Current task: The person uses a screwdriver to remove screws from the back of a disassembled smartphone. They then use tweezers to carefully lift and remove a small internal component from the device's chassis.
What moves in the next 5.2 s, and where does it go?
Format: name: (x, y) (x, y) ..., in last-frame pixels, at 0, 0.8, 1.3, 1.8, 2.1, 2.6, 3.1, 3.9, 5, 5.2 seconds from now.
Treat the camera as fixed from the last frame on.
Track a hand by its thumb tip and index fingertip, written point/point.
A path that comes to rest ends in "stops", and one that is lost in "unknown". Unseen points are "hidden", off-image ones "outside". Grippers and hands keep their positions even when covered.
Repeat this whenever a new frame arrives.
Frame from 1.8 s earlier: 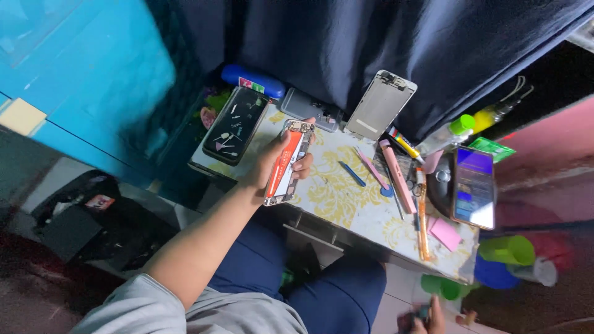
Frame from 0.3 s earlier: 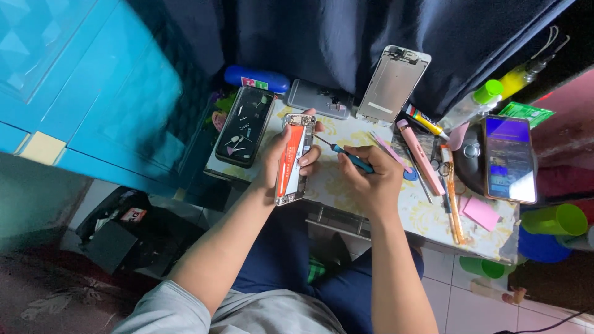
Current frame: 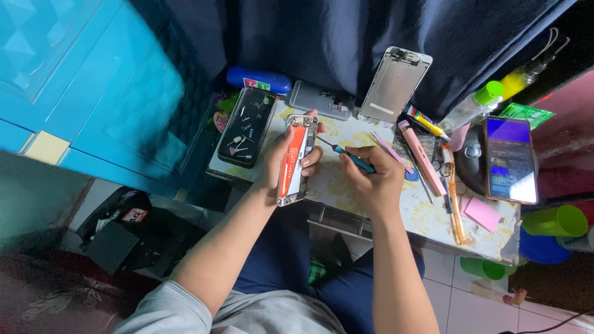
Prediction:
blue precision screwdriver: (351, 157) (367, 151) (365, 145) (364, 148) (364, 151) (361, 152) (364, 150) (362, 149) (351, 151) (352, 151)
left hand: (289, 127)/(316, 112) (299, 128)/(326, 119) (299, 129)/(323, 118) (300, 129)/(324, 119) (301, 130)/(324, 120) (300, 128)/(322, 117) (298, 127)/(321, 115) (290, 122)/(321, 114) (281, 115)/(312, 124) (272, 118)/(302, 114)
right hand: (341, 154)/(347, 153) (370, 148)/(373, 144) (376, 150)/(399, 123) (372, 151)/(410, 120) (371, 149)/(398, 122) (358, 154)/(390, 129) (363, 151)/(386, 127) (367, 152)/(382, 131) (342, 151)/(337, 144) (348, 131)/(345, 123)

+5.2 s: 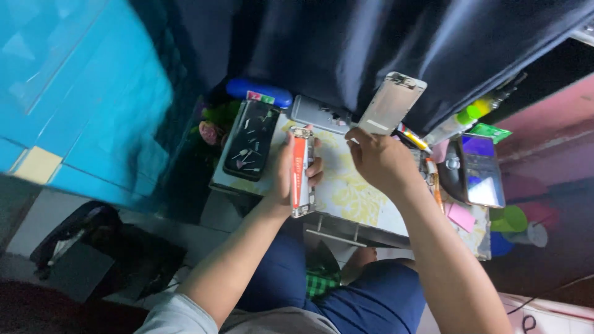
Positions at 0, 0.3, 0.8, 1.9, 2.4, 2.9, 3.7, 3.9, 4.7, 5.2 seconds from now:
opened smartphone chassis with orange and white battery: (302, 172) (300, 171) (299, 172) (320, 167) (330, 165) stops
blue precision screwdriver: (364, 166) (365, 166) (367, 167) (388, 186) (389, 170) (374, 183) (378, 186) (377, 186) (377, 160) (376, 163)
left hand: (288, 133)/(315, 130) (282, 134)/(311, 126) (277, 135)/(312, 125) (298, 140)/(329, 132) (346, 161)/(346, 142) (344, 159)/(344, 145) (341, 157)/(339, 146) (342, 157)/(339, 145) (341, 157)/(343, 145) (341, 158)/(339, 158)
right hand: (356, 146)/(350, 138) (355, 127)/(356, 126) (379, 146)/(383, 133) (394, 194)/(388, 177) (385, 174)/(391, 158) (370, 181)/(375, 174) (372, 181)/(379, 184) (373, 181)/(379, 185) (366, 160)/(409, 152) (378, 169)/(403, 162)

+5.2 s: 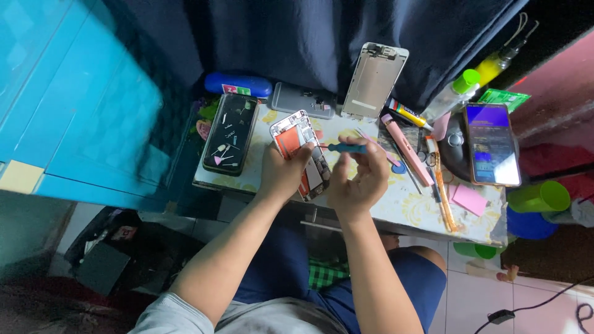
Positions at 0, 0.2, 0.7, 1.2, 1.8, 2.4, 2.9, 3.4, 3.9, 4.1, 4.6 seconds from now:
opened smartphone chassis with orange and white battery: (302, 154) (301, 155) (304, 157) (303, 157) (303, 155) (299, 152) (301, 150) (302, 150) (301, 153) (299, 154) (284, 148)
blue precision screwdriver: (343, 148) (341, 151) (353, 147) (350, 148) (351, 147) (344, 151) (347, 150) (354, 152) (346, 152) (338, 159) hidden
left hand: (312, 145)/(312, 145) (314, 143)/(312, 150) (316, 144)/(314, 149) (316, 142)/(315, 148) (314, 143)/(311, 150) (313, 142)/(319, 137) (311, 137)/(319, 136) (310, 140)/(312, 144) (308, 145)/(300, 161) (305, 145)/(302, 161) (292, 135)/(302, 120)
right hand: (348, 154)/(371, 143) (345, 153)/(370, 143) (360, 152)/(380, 142) (351, 151)/(378, 143) (357, 152)/(379, 143) (341, 163)/(366, 154) (344, 164)/(370, 153) (352, 163)/(356, 137) (340, 156)/(348, 142) (337, 166)/(343, 152) (344, 116)/(345, 114)

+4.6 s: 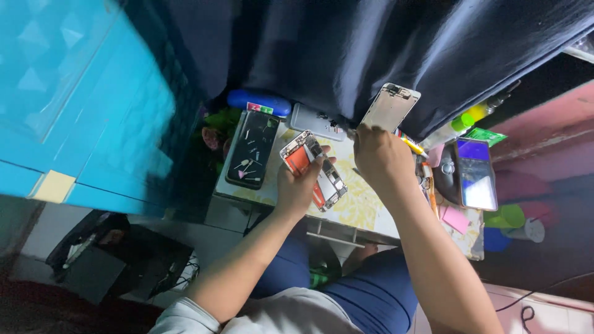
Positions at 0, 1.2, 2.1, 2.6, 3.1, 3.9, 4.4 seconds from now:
opened smartphone chassis with orange and white battery: (314, 171) (319, 180) (321, 182) (316, 178) (319, 180) (323, 179) (329, 178)
blue precision screwdriver: hidden (372, 212) (394, 206) (388, 200) (404, 175) (404, 187) (383, 185)
left hand: (322, 160)/(332, 147) (334, 166)/(337, 162) (337, 166)/(339, 163) (323, 167)/(324, 155) (337, 167)/(337, 157) (326, 171)/(333, 158) (344, 168)/(346, 159)
right hand: (361, 143)/(361, 141) (369, 212)/(365, 198) (389, 209)/(395, 202) (389, 205)/(393, 197) (404, 178)/(409, 170) (392, 184)/(434, 180) (368, 186)/(414, 180)

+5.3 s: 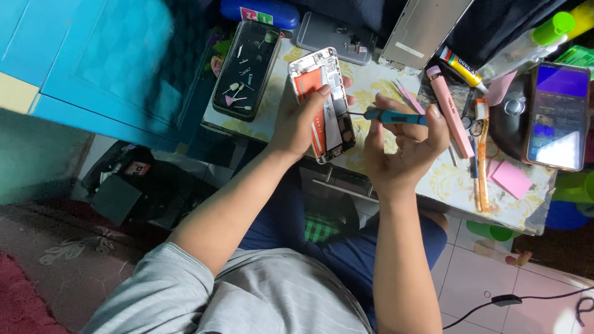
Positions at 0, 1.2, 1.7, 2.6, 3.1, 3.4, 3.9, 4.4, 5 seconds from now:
opened smartphone chassis with orange and white battery: (322, 105) (325, 104) (323, 106) (325, 107) (324, 106) (331, 116) (344, 124) stops
blue precision screwdriver: (390, 117) (395, 102) (394, 101) (401, 99) (407, 97) (416, 96) (419, 101) (419, 101) (428, 105)
left hand: (333, 91)/(345, 80) (331, 91)/(319, 50) (329, 94)/(317, 50) (323, 95)/(305, 52) (316, 95)/(300, 55) (320, 105)/(303, 77) (330, 112)/(308, 95) (362, 104)/(358, 88) (336, 43)/(332, 56)
right hand: (376, 119)/(432, 105) (399, 107)/(435, 84) (395, 104)/(434, 82) (400, 106)/(452, 80) (406, 103)/(461, 82) (419, 99)/(472, 86) (425, 100)/(470, 92) (424, 100)/(468, 93) (433, 103)/(477, 99)

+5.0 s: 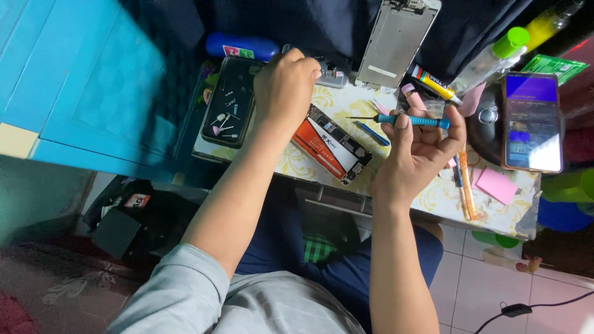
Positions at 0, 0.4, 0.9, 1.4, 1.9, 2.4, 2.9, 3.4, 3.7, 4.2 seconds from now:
blue precision screwdriver: (402, 121) (400, 122) (428, 132) (426, 152) (414, 142) (379, 156) (376, 156) (370, 149) (357, 130) (351, 124)
left hand: (314, 70)/(312, 82) (316, 68)/(313, 78) (313, 122)/(326, 97) (317, 168)/(325, 119) (321, 171)/(325, 121) (321, 164)/(329, 133) (319, 164)/(327, 134) (319, 170)/(325, 136) (318, 177)/(324, 137) (314, 182)/(320, 139)
right hand: (407, 119)/(447, 112) (402, 120)/(445, 110) (431, 127)/(481, 126) (424, 146)/(468, 151) (409, 137)/(451, 140) (372, 163)/(410, 177) (371, 162)/(405, 176) (371, 154)/(398, 162) (358, 135)/(379, 122) (353, 126)/(366, 111)

